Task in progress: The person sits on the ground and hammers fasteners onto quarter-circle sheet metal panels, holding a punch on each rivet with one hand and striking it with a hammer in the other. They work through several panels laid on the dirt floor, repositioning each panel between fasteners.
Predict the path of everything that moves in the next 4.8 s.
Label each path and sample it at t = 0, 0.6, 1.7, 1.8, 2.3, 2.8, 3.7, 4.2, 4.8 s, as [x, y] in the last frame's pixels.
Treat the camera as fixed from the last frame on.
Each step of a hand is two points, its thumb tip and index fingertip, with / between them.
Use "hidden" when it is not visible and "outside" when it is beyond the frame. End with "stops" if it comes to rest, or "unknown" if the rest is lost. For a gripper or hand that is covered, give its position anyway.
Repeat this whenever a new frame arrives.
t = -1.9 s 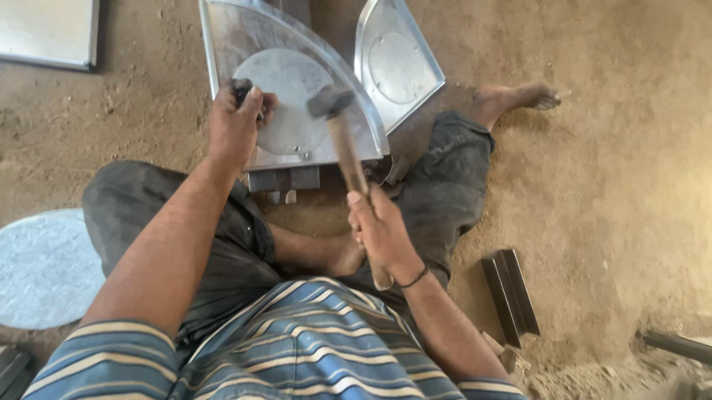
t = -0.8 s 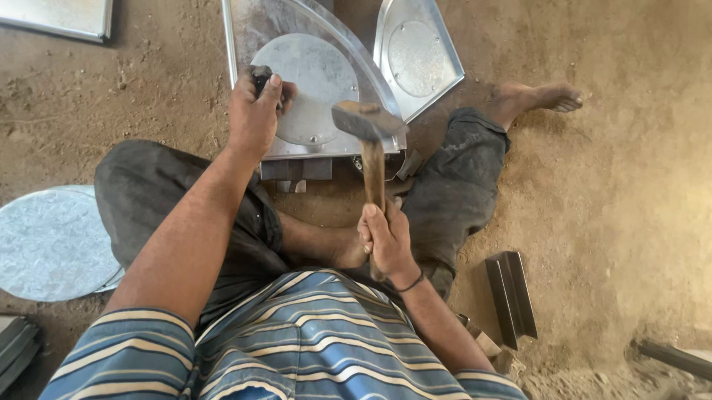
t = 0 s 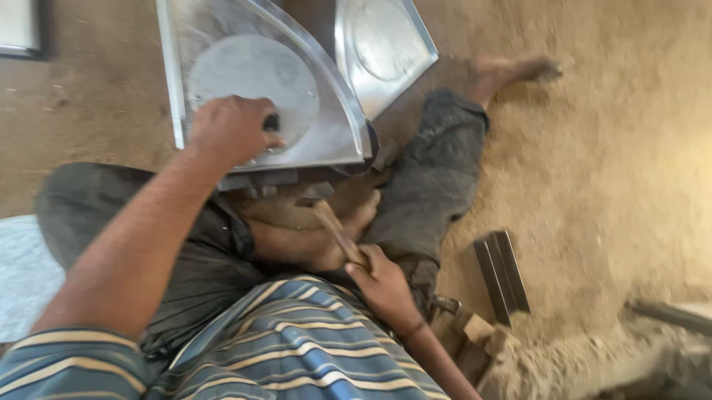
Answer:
dark metal punch: [270, 122] [268, 115] [267, 119] [267, 119] [266, 120] [270, 115] [211, 156] [226, 146] [243, 64]
quarter-circle metal panel with disc: [258, 89] [257, 75] [256, 80] [255, 81] [257, 82] [264, 111] [236, 77] [242, 79] [272, 39]
left hand: [283, 142]/[264, 112] [283, 126]/[259, 108] [283, 126]/[258, 115] [283, 126]/[258, 116] [280, 125]/[257, 117] [282, 120]/[267, 106] [226, 161]/[205, 151] [210, 147]/[236, 121] [218, 73]/[239, 56]
right hand: [349, 266]/[359, 256] [364, 150]/[361, 145] [351, 149]/[345, 138] [349, 149]/[344, 139] [349, 150]/[344, 140] [375, 153]/[378, 153] [356, 198]/[354, 190] [309, 234]/[308, 228] [279, 136]/[284, 114]

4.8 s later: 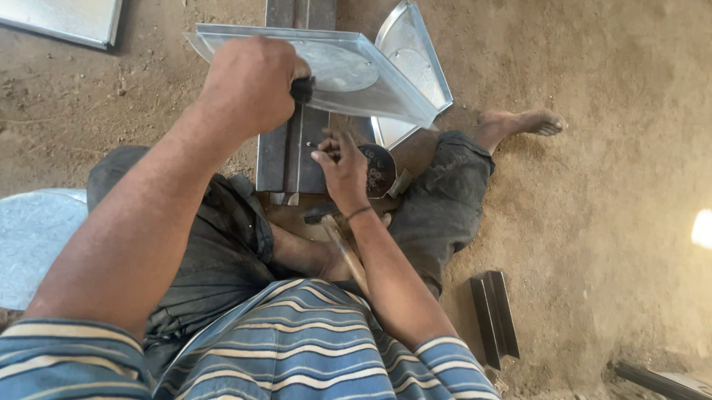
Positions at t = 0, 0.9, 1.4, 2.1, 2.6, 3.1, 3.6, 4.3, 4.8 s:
wooden-handled hammer: [346, 251] [346, 251] [343, 245] [337, 184] [351, 179] [392, 220] [569, 235] [644, 307] [373, 223]
dark metal punch: [301, 88] [282, 158] [282, 161] [284, 163] [284, 164] [273, 145] [313, 125] [308, 119] [312, 127]
quarter-circle metal panel with disc: [328, 71] [294, 98] stops
left hand: [280, 91]/[299, 81] [266, 155]/[286, 136] [268, 155]/[287, 136] [271, 155]/[287, 138] [272, 155]/[286, 139] [278, 151]/[270, 138] [323, 142]/[317, 126] [316, 135]/[315, 120] [316, 134]/[314, 119]
right hand: [315, 153]/[322, 135] [344, 184]/[338, 185] [347, 272]/[356, 261] [344, 202]/[338, 210] [348, 203]/[340, 213] [378, 241]/[374, 250] [527, 268]/[489, 252] outside/[667, 276] [368, 242]/[369, 260]

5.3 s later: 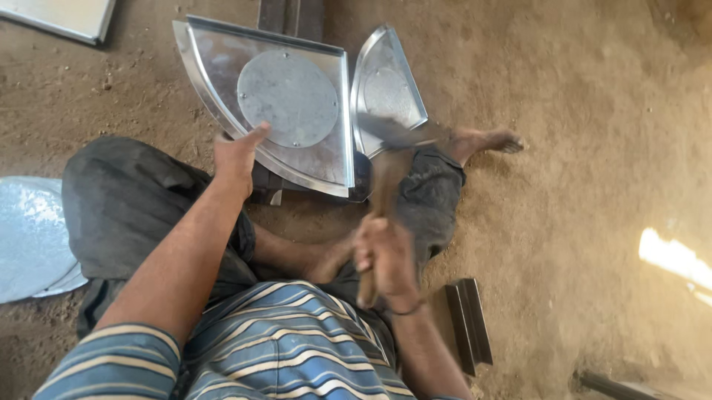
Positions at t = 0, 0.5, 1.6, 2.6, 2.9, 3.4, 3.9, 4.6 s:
wooden-handled hammer: [384, 189] [333, 204] [340, 205] [347, 203] [535, 275] [506, 187] [331, 167] [418, 171]
quarter-circle metal panel with disc: [283, 100] [281, 103] [282, 102] [282, 84] [279, 102] stops
left hand: [265, 128]/[244, 124] [271, 131]/[253, 126] [272, 130]/[255, 134] [275, 118]/[262, 106] [270, 137]/[259, 128] stops
right hand: [387, 229]/[372, 242] [339, 215]/[334, 234] [335, 221]/[339, 238] [351, 219]/[345, 222] [448, 249]/[424, 234] [413, 200]/[393, 198] [339, 195]/[341, 195] [376, 199]/[361, 207]

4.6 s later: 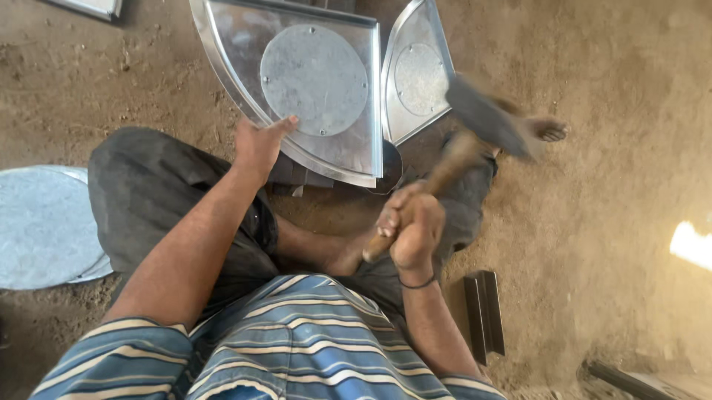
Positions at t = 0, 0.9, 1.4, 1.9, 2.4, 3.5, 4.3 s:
wooden-handled hammer: [451, 169] [368, 169] [350, 183] [390, 142] [382, 214] [527, 174] [363, 193]
dark metal punch: hidden hidden hidden hidden [214, 130] [317, 105] [314, 121]
left hand: [294, 119]/[282, 107] [293, 119]/[283, 111] [293, 117]/[277, 107] [291, 117]/[277, 102] [240, 124]/[232, 116] [329, 116]/[328, 104] [324, 131]/[326, 116]
right hand: [403, 197]/[386, 204] [370, 192]/[379, 193] [357, 199]/[354, 212] [386, 173]/[377, 193] [366, 239]/[368, 248] [538, 228]/[481, 226] [384, 207]/[366, 217]

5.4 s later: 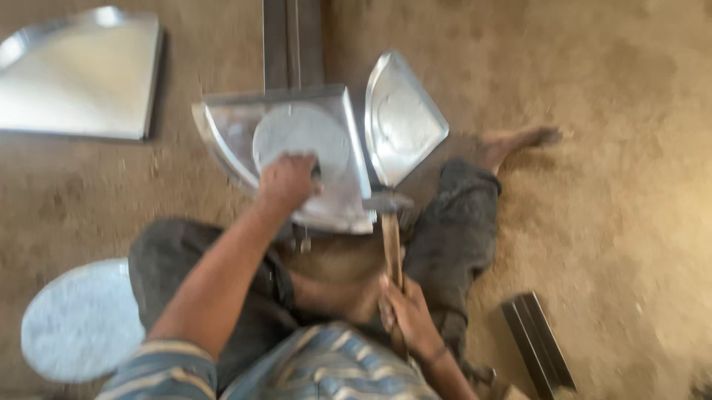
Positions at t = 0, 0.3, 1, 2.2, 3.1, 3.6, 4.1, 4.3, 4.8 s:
wooden-handled hammer: [392, 250] [387, 235] [349, 228] [369, 193] [382, 256] [432, 214] [420, 190] [377, 221] [368, 275]
dark metal punch: [315, 171] [306, 161] [301, 159] [300, 154] [305, 164] [313, 176] [311, 176] [297, 164] [290, 167]
left hand: [320, 187]/[310, 162] [318, 181]/[304, 158] [292, 159]/[302, 146] [295, 158]/[301, 150] [316, 173]/[314, 164] [322, 188]/[317, 175] [320, 185]/[317, 173] [314, 177]/[308, 168] [298, 177]/[283, 167]
right hand: [384, 276]/[387, 291] [374, 268]/[379, 280] [347, 244]/[352, 256] [364, 219]/[368, 228] [376, 279]/[379, 285] [402, 258]/[401, 254] [402, 238]/[395, 240] [376, 252]/[372, 254] [373, 307]/[383, 305]

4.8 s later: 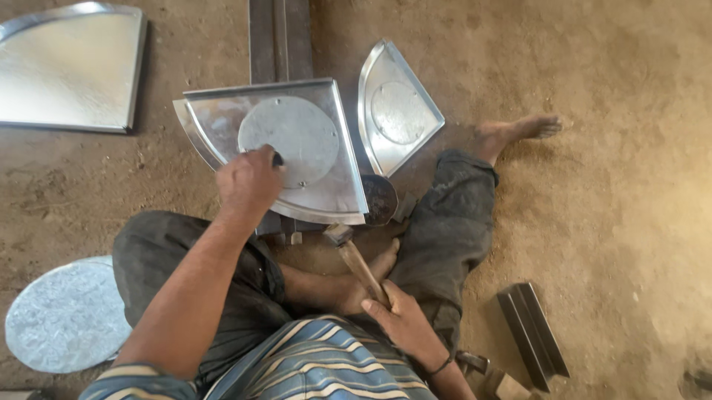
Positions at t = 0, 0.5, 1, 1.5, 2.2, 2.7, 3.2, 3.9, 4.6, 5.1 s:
wooden-handled hammer: [360, 269] [383, 233] [333, 221] [345, 282] [350, 296] stops
dark metal punch: [277, 160] [274, 156] [276, 155] [303, 229] [240, 238] [239, 244] [241, 232] hidden hidden [356, 217]
quarter-circle metal panel with disc: [285, 144] [285, 146] [285, 144] [292, 141] [304, 139] [399, 103] [398, 109] stops
left hand: [286, 170]/[270, 160] [287, 166]/[278, 146] [285, 165]/[278, 144] [303, 200]/[305, 186] [247, 236]/[229, 237] [245, 240]/[226, 239] [253, 229]/[232, 228] [352, 216]/[354, 215] [363, 233]/[359, 212] [325, 281]/[318, 267]
right hand: [364, 302]/[375, 299] [370, 255]/[367, 252] [341, 251]/[357, 244] [351, 309]/[361, 292] [351, 175]/[348, 187] [406, 139]/[404, 141] [393, 201]/[402, 196] [418, 200]/[429, 198] [433, 185]/[441, 181] unknown

